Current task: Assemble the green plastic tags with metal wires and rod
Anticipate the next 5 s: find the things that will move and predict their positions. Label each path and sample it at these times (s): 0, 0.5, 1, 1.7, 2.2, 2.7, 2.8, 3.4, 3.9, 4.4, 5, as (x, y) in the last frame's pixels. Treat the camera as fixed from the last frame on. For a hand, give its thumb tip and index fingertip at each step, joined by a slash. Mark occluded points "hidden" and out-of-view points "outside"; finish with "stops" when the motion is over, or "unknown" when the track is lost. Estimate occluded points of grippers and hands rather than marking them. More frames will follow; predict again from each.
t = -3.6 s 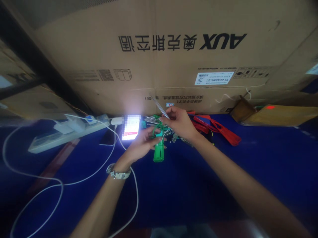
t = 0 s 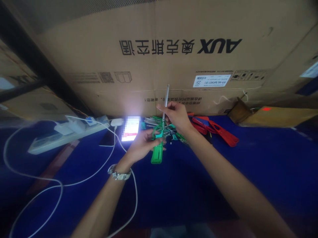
green plastic tag: (158, 150) (158, 150) (157, 148) (159, 151) (153, 158) (157, 156) (157, 155) (154, 158) (151, 160) (147, 159) (148, 158)
metal rod with wires: (166, 103) (164, 104) (172, 104) (173, 106) (172, 110) (174, 110) (174, 111) (168, 115) (174, 113) (175, 114) (170, 114)
left hand: (165, 140)/(163, 138) (166, 139)/(164, 138) (164, 139)/(161, 122) (160, 130)/(159, 125) (163, 130)/(161, 127) (165, 135)/(159, 129) (164, 134)/(157, 129) (160, 129)/(155, 124) (162, 133)/(163, 135) (162, 137)/(161, 139) (161, 134)/(159, 134)
right hand: (155, 103)/(168, 112) (154, 106)/(167, 114) (164, 101)/(168, 113) (166, 103)/(166, 113) (166, 108)/(165, 117) (168, 108)/(165, 116) (168, 109)/(164, 117) (162, 114)/(160, 122) (170, 110)/(167, 119) (171, 110)/(170, 119) (164, 114)/(165, 123)

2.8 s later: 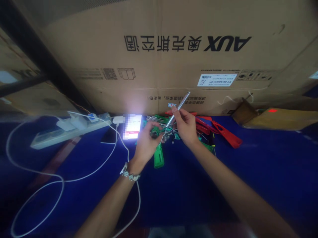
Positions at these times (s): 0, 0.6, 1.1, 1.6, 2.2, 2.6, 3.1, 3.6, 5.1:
green plastic tag: (158, 154) (156, 157) (152, 158) (149, 157) (149, 157) (160, 155) (161, 157) hidden (158, 157)
metal rod with wires: (178, 110) (171, 113) (177, 112) (178, 112) (173, 113) (173, 114) (174, 113) (173, 113) (180, 119)
left hand: (166, 133)/(160, 128) (162, 128)/(157, 123) (164, 132)/(165, 133) (164, 135)/(163, 137) (163, 133)/(162, 133) (163, 137)/(159, 126) (165, 128)/(163, 122) unknown
right hand: (172, 107)/(167, 115) (166, 112)/(162, 120) (174, 108)/(169, 117) (175, 108)/(174, 117) (167, 113)/(168, 121) (168, 110)/(167, 119) (169, 110)/(169, 119) (168, 110)/(170, 119) (176, 115)/(177, 122)

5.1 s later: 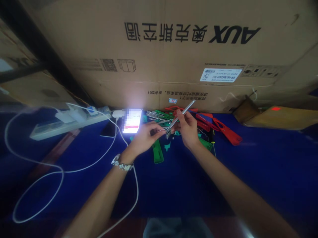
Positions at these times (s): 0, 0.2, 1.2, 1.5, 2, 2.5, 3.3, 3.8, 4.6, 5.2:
green plastic tag: (157, 151) (157, 151) (157, 151) (157, 151) (157, 146) (159, 121) (175, 132) (161, 124) (158, 122) (155, 123)
metal rod with wires: (181, 114) (181, 114) (188, 114) (188, 114) (185, 114) (186, 114) (198, 121) (194, 133) (198, 135) (198, 135)
small teal plastic piece: (167, 147) (167, 147) (167, 147) (167, 147) (167, 147) (167, 147) (167, 147) (167, 147) (166, 149) (172, 137)
left hand: (166, 132)/(165, 134) (167, 130)/(167, 133) (163, 130)/(166, 129) (163, 132)/(165, 126) (161, 145)/(150, 148) (163, 129)/(159, 131) (176, 150)/(172, 142) (167, 136)/(161, 136) (168, 132)/(161, 132) (167, 132)/(163, 131)
right hand: (177, 110)/(178, 117) (177, 110)/(177, 118) (184, 108)/(184, 115) (184, 108)/(184, 116) (182, 108)/(181, 116) (184, 107)/(182, 114) (191, 117)/(191, 122) (182, 134)/(189, 141) (170, 153)/(166, 149) (173, 142)/(174, 143)

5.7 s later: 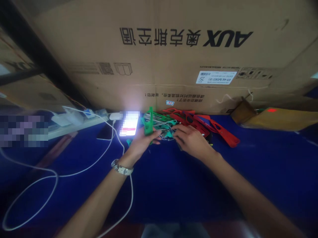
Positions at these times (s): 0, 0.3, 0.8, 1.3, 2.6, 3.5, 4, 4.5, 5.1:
green plastic tag: (149, 122) (148, 122) (148, 122) (146, 121) (149, 122) (155, 132) (157, 139) (154, 140) (158, 140)
left hand: (163, 132)/(157, 131) (164, 132)/(157, 131) (165, 132)/(156, 133) (164, 130)/(156, 132) (164, 130)/(159, 129) (154, 127)/(156, 132) (154, 137)/(161, 131) (153, 136)/(158, 135) (161, 135)/(163, 136)
right hand: (175, 136)/(174, 138) (175, 136)/(174, 141) (172, 137)/(169, 139) (169, 135)/(163, 133) (167, 134)/(165, 132) (164, 132)/(162, 134) (163, 134)/(163, 136) (166, 134)/(162, 132) (170, 136)/(164, 137)

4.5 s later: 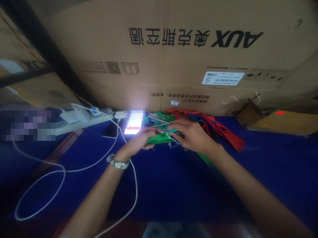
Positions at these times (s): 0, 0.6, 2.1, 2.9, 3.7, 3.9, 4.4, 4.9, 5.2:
green plastic tag: (159, 139) (162, 140) (163, 132) (162, 135) (162, 133) stops
left hand: (158, 135)/(162, 134) (166, 135)/(167, 135) (166, 131)/(169, 128) (163, 131)/(163, 138) (165, 135)/(169, 129) (166, 135)/(170, 129) stops
right hand: (171, 133)/(167, 132) (175, 135)/(169, 137) (169, 129)/(172, 135) (171, 131)/(172, 133) (170, 132)/(174, 138) (169, 129)/(173, 136) (171, 129)/(172, 137) (172, 125)/(172, 132) (172, 130)/(170, 129)

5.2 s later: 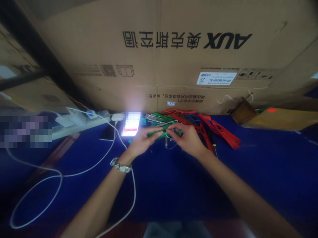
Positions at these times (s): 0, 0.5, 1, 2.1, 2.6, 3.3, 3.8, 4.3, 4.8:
small teal plastic piece: (167, 129) (166, 129) (165, 127) hidden (177, 123) (180, 128) (178, 122) (183, 120) (175, 126)
left hand: (163, 133)/(165, 128) (162, 133)/(163, 131) (158, 130)/(161, 129) (162, 134)/(163, 129) (161, 130)/(160, 123) (163, 131)/(163, 124) (160, 128)/(160, 122) unknown
right hand: (168, 131)/(167, 130) (172, 131)/(171, 134) (171, 130)/(171, 134) (169, 132)/(168, 130) (179, 121)/(183, 122) (183, 120)/(183, 123) (179, 116)/(177, 117) (180, 121)/(179, 124) (176, 125)/(176, 125)

